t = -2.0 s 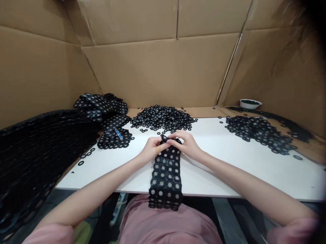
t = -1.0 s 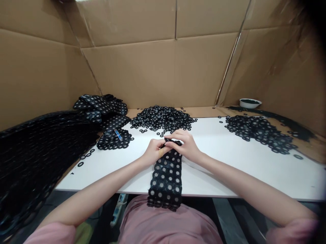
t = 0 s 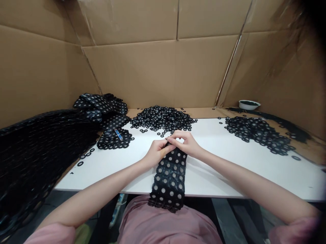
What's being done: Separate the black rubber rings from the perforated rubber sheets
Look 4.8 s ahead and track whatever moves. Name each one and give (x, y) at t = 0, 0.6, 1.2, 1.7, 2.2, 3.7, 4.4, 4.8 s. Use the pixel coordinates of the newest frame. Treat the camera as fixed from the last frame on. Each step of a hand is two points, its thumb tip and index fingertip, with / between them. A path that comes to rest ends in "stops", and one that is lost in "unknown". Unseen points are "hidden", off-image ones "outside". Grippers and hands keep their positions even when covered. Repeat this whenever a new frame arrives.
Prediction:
black perforated rubber sheet: (170, 176) (169, 174) (161, 169) (158, 171) (156, 170) (157, 168) (160, 170) (160, 172)
small black rubber ring: hidden hidden (160, 127) (155, 125) (164, 118) hidden hidden hidden
left hand: (176, 145)/(173, 151) (173, 145)/(170, 149) (161, 137)/(159, 142) (155, 136)/(152, 141) (154, 137)/(153, 139) (155, 136)/(157, 133) (165, 141)/(167, 130) (165, 141)/(166, 139)
right hand: (169, 139)/(168, 143) (168, 138)/(167, 141) (159, 124)/(159, 127) (156, 120)/(156, 123) (161, 112)/(162, 116) (166, 129)/(163, 132) (169, 139)/(169, 131) (168, 141)/(166, 135)

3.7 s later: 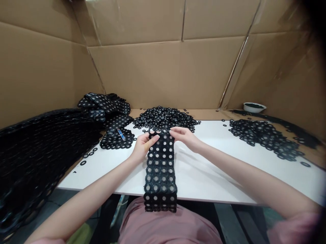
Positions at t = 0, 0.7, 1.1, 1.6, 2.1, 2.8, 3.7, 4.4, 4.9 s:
black perforated rubber sheet: (160, 170) (164, 172) (164, 174) (164, 174) (165, 175) (166, 176) (167, 172) (170, 176) (170, 176)
left hand: (160, 137)/(161, 134) (170, 142)/(172, 131) (170, 143)/(170, 140) (169, 143)/(172, 142) (172, 145)/(172, 143) (174, 146)/(170, 145) (171, 139)/(176, 134) (174, 144)/(175, 146) (176, 148)/(176, 150)
right hand: (171, 130)/(167, 133) (174, 141)/(174, 132) (173, 143)/(170, 137) (174, 143)/(173, 144) (173, 145)/(176, 144) (173, 146)/(176, 144) (173, 141)/(176, 146) (175, 150)/(182, 152) (176, 152)/(184, 154)

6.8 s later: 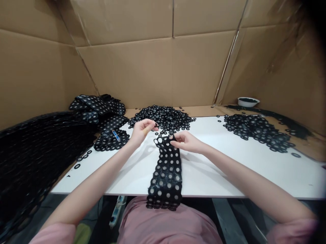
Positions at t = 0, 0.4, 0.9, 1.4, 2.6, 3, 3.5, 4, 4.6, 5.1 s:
black perforated rubber sheet: (167, 172) (166, 169) (168, 172) (172, 172) (175, 171) (175, 171) (176, 173) (176, 173) (176, 173) (176, 170)
left hand: (157, 123)/(158, 125) (167, 138)/(169, 134) (169, 137)/(171, 137) (168, 132)/(170, 136) (155, 112)/(157, 115) (161, 116)/(163, 116) (158, 122)/(156, 120) (160, 130)/(162, 128) (158, 125)/(158, 121) (172, 142)/(172, 130)
right hand: (171, 143)/(177, 145) (171, 139)/(170, 140) (166, 143)/(171, 148) (165, 143)/(174, 148) (170, 139)/(171, 140) (171, 139)/(171, 141) (171, 140)/(172, 140) (172, 141)/(171, 139) (173, 141)/(173, 138) (175, 137)/(176, 135)

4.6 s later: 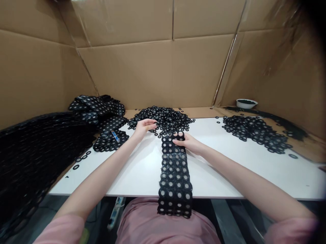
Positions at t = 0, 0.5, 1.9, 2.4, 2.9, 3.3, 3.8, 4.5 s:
left hand: (158, 126)/(157, 122) (171, 143)/(171, 131) (171, 139)/(166, 142) (172, 140)/(170, 134) (173, 140)/(171, 133) (171, 138)/(171, 137) (172, 138)/(173, 136) (150, 119)/(149, 119)

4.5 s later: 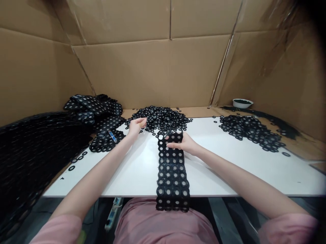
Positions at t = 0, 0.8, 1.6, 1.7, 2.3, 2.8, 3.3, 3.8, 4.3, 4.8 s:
left hand: (147, 118)/(146, 119) (173, 138)/(175, 133) (169, 129)/(170, 136) (169, 128)/(171, 135) (169, 123)/(168, 126) (152, 122)/(151, 117) (172, 145)/(171, 132) (171, 144)/(169, 133) (168, 139)/(166, 136) (168, 138)/(167, 138)
right hand: (167, 145)/(166, 138) (166, 144)/(169, 145) (165, 142)/(176, 146) (165, 142)/(175, 146) (166, 140)/(172, 143) (170, 137)/(170, 138) (172, 134)/(169, 135) (171, 141)/(170, 137) stops

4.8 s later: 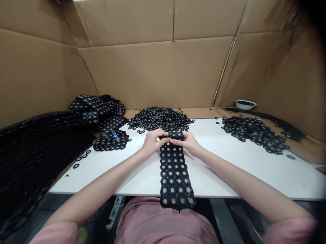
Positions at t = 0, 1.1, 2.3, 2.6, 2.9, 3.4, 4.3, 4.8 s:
black perforated rubber sheet: (174, 170) (174, 171) (177, 173) (177, 174) (179, 170) (180, 168) (181, 164) (175, 156)
left hand: (171, 139)/(170, 138) (157, 121)/(158, 119) (175, 137)/(178, 136) (171, 132)/(175, 135) (169, 124)/(170, 126) (161, 120)/(162, 122) (175, 137)/(174, 128) (173, 135)/(171, 132)
right hand: (171, 141)/(171, 139) (170, 143)/(170, 141) (171, 142)/(180, 145) (170, 142)/(178, 145) (170, 139)/(180, 141) (171, 139)/(179, 143) (178, 131)/(177, 133) (174, 138)/(173, 135)

